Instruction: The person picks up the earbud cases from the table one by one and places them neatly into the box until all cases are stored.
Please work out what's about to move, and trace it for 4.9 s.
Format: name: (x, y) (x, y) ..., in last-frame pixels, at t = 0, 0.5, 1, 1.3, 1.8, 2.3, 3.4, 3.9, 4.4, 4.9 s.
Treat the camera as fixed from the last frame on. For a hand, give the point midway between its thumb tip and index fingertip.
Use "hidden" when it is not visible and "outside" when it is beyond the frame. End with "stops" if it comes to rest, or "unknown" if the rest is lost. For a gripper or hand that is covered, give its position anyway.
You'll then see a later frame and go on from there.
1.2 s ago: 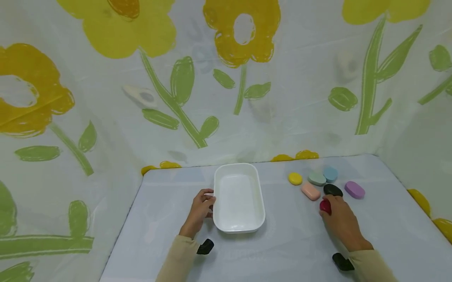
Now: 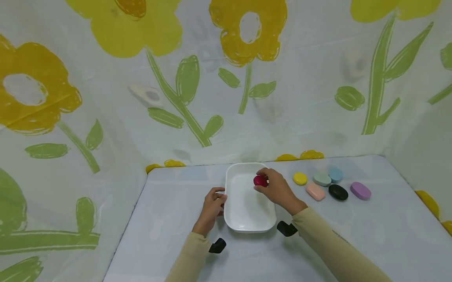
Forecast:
red round earbud case: (261, 181) (246, 177) (239, 181) stops
pink earbud case: (315, 192) (315, 192) (315, 192) (315, 192) (314, 192) (313, 191) (288, 179) (263, 175) (255, 177) (254, 181)
right hand: (255, 182) (242, 178) (243, 174) (256, 171) (296, 182) (315, 192) (287, 180) (262, 176) (253, 178) (254, 176)

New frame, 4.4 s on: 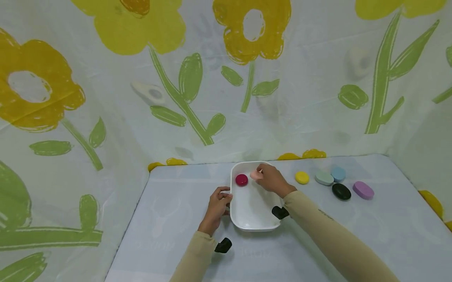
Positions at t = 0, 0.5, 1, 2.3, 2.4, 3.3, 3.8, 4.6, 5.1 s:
yellow round earbud case: (302, 178) (302, 178) hidden (301, 177) (301, 177) (302, 184) (286, 175) (252, 182) (249, 186)
right hand: (255, 176) (257, 175) (287, 173) (299, 178) (300, 179) (301, 186) (285, 174) (249, 183) (246, 188)

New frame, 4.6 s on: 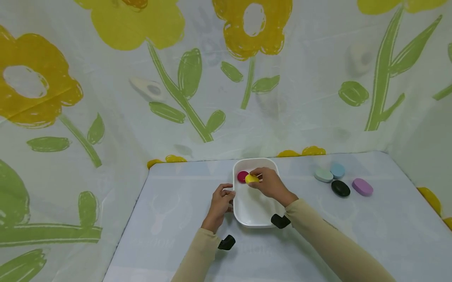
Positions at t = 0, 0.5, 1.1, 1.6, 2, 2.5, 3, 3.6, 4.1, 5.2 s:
yellow round earbud case: (251, 179) (249, 183) (249, 184) (249, 189) stops
right hand: (249, 180) (245, 185) (245, 186) (252, 183) (276, 178) (308, 183) (326, 185) (340, 187) (338, 188) (334, 190)

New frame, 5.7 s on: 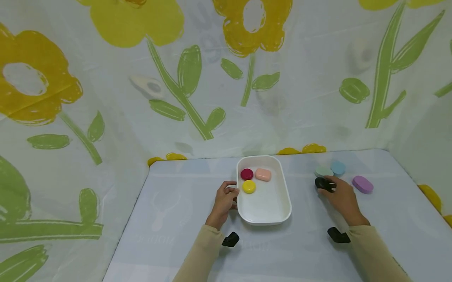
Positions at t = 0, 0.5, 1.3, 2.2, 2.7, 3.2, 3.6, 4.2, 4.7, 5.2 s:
black oval earbud case: (324, 184) (305, 179) (279, 175) (267, 177) (266, 181) (267, 185) stops
right hand: (322, 185) (303, 180) (276, 176) (264, 179) (263, 186) (264, 184) (277, 176) (316, 173) (322, 174) (321, 176)

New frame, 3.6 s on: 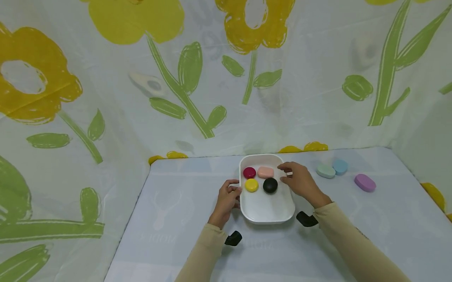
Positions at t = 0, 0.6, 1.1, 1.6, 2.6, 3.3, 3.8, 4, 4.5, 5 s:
pale green earbud case: (326, 171) (326, 171) (325, 172) (323, 173) (321, 178) (307, 172) (285, 174) (275, 179) (262, 188) (258, 193)
right hand: (279, 174) (318, 171) (324, 172) (323, 175) (322, 180) (307, 173) (285, 176) (275, 179) (260, 192) (256, 197)

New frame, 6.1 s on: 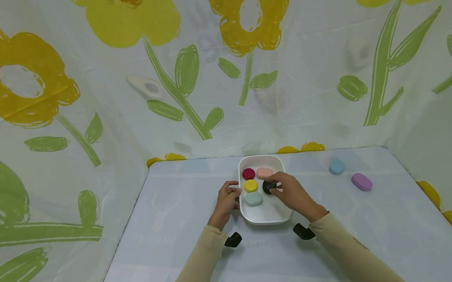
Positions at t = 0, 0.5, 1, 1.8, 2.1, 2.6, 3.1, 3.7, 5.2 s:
purple earbud case: (362, 182) (362, 182) (362, 182) (361, 181) (361, 181) (360, 181) (360, 182) (359, 182) (288, 178)
right hand: (268, 187) (316, 176) (348, 177) (362, 183) (362, 182) (362, 183) (362, 183) (360, 185) (288, 179)

